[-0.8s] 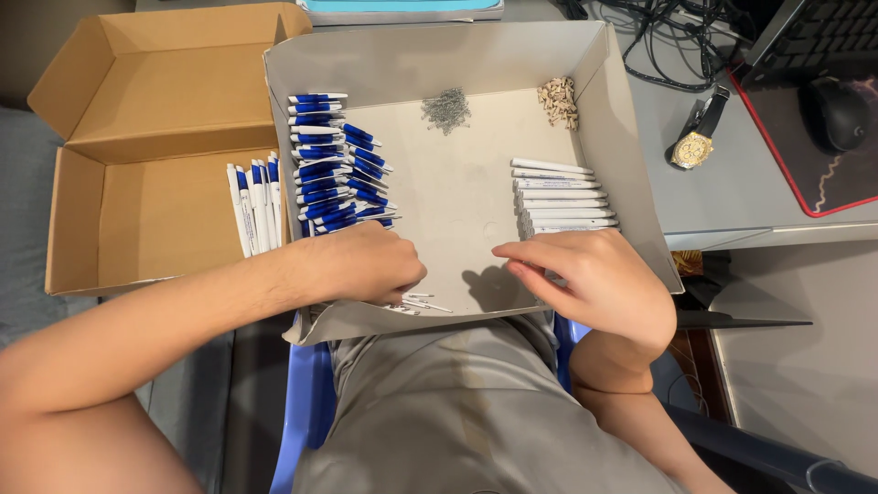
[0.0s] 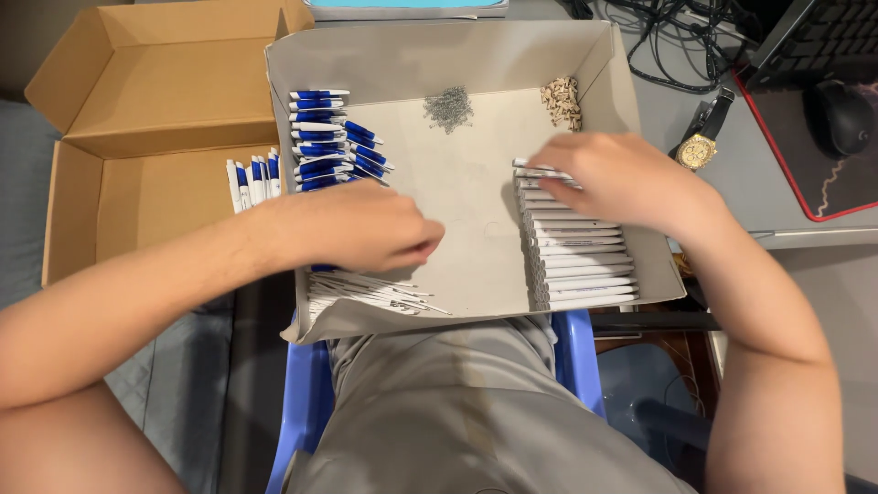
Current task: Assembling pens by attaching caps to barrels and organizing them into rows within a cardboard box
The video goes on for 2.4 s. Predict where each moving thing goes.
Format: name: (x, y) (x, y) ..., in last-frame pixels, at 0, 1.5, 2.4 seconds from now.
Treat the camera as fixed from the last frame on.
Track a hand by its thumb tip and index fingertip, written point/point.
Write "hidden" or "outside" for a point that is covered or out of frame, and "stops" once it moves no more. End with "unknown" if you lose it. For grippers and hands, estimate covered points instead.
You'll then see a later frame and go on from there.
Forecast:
left hand: (420, 257)/(407, 255) (411, 107)/(411, 112) (410, 86)/(408, 91)
right hand: (545, 185)/(539, 179) (544, 167)/(533, 164) (540, 168)/(523, 155)

